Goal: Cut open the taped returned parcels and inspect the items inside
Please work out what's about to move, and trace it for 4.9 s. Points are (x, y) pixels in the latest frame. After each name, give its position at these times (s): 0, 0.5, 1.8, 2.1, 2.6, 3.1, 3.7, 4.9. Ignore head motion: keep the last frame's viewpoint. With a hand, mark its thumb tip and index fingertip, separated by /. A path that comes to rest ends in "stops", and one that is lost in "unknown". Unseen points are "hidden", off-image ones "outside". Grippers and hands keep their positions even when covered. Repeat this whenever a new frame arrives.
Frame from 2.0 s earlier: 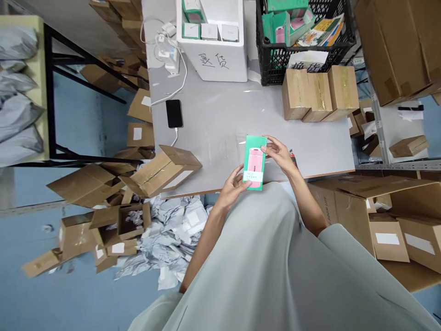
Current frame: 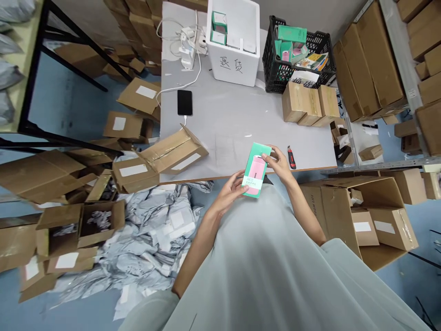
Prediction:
left hand: (250, 186)/(247, 171) (246, 192)/(243, 175) (257, 180)/(250, 163) (248, 178)/(248, 166) (255, 173)/(249, 162) (250, 177)/(252, 169) (252, 179)/(244, 163) (254, 167)/(253, 160)
right hand: (261, 155)/(263, 148) (252, 159)/(255, 148) (263, 149)/(264, 139) (269, 141)/(260, 131) (267, 142)/(265, 135) (275, 141)/(264, 133) (259, 147)/(258, 136) unknown

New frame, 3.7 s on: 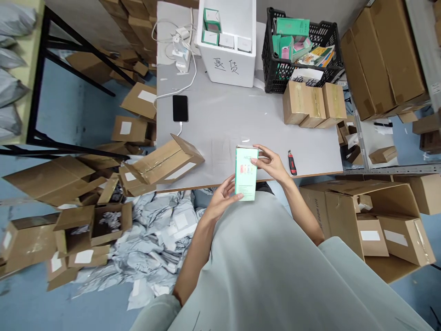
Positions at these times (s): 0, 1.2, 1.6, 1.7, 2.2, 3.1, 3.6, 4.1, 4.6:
green product box with pink bottle picture: (246, 174) (256, 177) (257, 172) (257, 169) (257, 128) (263, 58) (224, 17) (226, 23) (226, 23)
left hand: (244, 195)/(238, 174) (246, 183)/(247, 171) (243, 168)/(249, 170) (249, 166)/(250, 168) (256, 129)/(250, 129) (262, 56)/(254, 56) outside/(220, 4) (206, 39)/(210, 56) (184, 174)/(189, 183)

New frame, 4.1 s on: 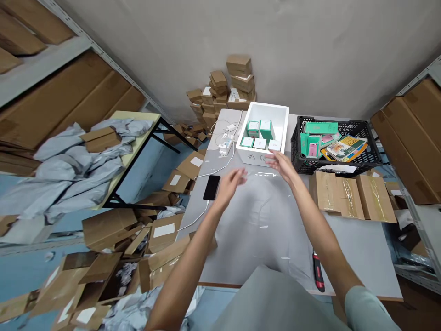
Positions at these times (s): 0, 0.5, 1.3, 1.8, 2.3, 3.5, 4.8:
opened cardboard box with white label: (172, 260) (172, 260) (202, 258) (185, 285) outside (166, 239) (166, 239)
left hand: (244, 168)/(245, 170) (193, 299)/(197, 300) (153, 299)/(159, 291) outside unknown
right hand: (271, 152)/(268, 151) (243, 242)/(241, 244) (201, 260)/(213, 243) (163, 317)/(180, 280) outside outside/(279, 306) (368, 215)/(386, 212)

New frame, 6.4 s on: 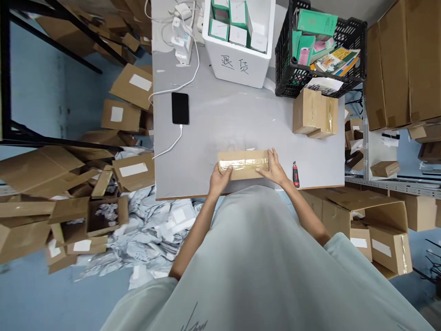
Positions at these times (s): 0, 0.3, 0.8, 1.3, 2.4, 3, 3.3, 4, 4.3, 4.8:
taped cardboard parcel with white label: (243, 165) (250, 161) (253, 160) (253, 161) (260, 152) (261, 156) (261, 159) (264, 155) (263, 158) (267, 144)
left hand: (230, 166)/(226, 163) (233, 155)/(228, 158) (232, 154)/(229, 156) (238, 161)/(218, 150) (231, 156)/(227, 155) (233, 162)/(230, 159) (236, 164)/(232, 162) (243, 166)/(236, 159) (242, 163)/(237, 158) (235, 148)/(233, 147)
right hand: (255, 170)/(266, 149) (258, 154)/(267, 145) (259, 154)/(266, 147) (257, 162)/(277, 145) (275, 158)/(270, 153) (277, 158)/(277, 160) (273, 161)/(278, 162) (276, 163)/(278, 167) (273, 164)/(276, 163) (284, 149)/(283, 152)

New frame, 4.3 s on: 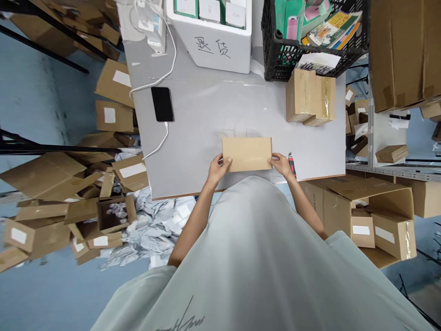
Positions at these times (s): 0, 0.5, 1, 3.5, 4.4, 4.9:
taped cardboard parcel with white label: (247, 154) (245, 140) (247, 151) (247, 156) (239, 155) (222, 134)
left hand: (232, 158)/(227, 153) (220, 144)/(219, 142) (216, 151)/(222, 153) unknown
right hand: (265, 157)/(270, 155) (273, 141)/(274, 144) (271, 152)/(273, 154) (264, 134)/(255, 141) (250, 154)/(258, 152) (230, 150)/(241, 145)

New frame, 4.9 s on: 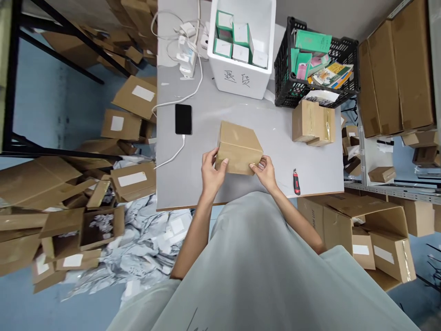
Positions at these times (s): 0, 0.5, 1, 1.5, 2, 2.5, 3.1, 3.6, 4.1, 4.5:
taped cardboard parcel with white label: (238, 149) (232, 154) (227, 159) (227, 159) (227, 159) (227, 159) (227, 159) (233, 160) (258, 177) (256, 177)
taped cardboard parcel: (305, 120) (305, 120) (305, 120) (307, 122) (293, 126) (292, 120) stops
taped cardboard parcel: (326, 126) (326, 126) (326, 126) (328, 125) (315, 130) (313, 120) (310, 121) stops
red and black utility knife: (296, 182) (296, 182) (296, 182) (296, 182) (296, 182) (296, 182) (296, 182) (287, 179) (286, 156) (257, 178)
left hand: (229, 159)/(221, 149) (231, 175)/(239, 170) (265, 173)/(267, 168) (298, 138)/(290, 128) (287, 139)/(281, 131) (286, 137)/(278, 134) (217, 177)/(216, 171) (224, 178)/(220, 162) (242, 172)/(251, 160) (241, 170)/(239, 163)
right hand: (248, 164)/(257, 160) (243, 177)/(250, 171) (292, 166)/(295, 163) (318, 136)/(324, 136) (304, 140)/(307, 140) (304, 133)/(309, 133) (280, 178)/(286, 173) (286, 184)/(288, 178) (285, 156)/(282, 153) (255, 177)/(255, 174)

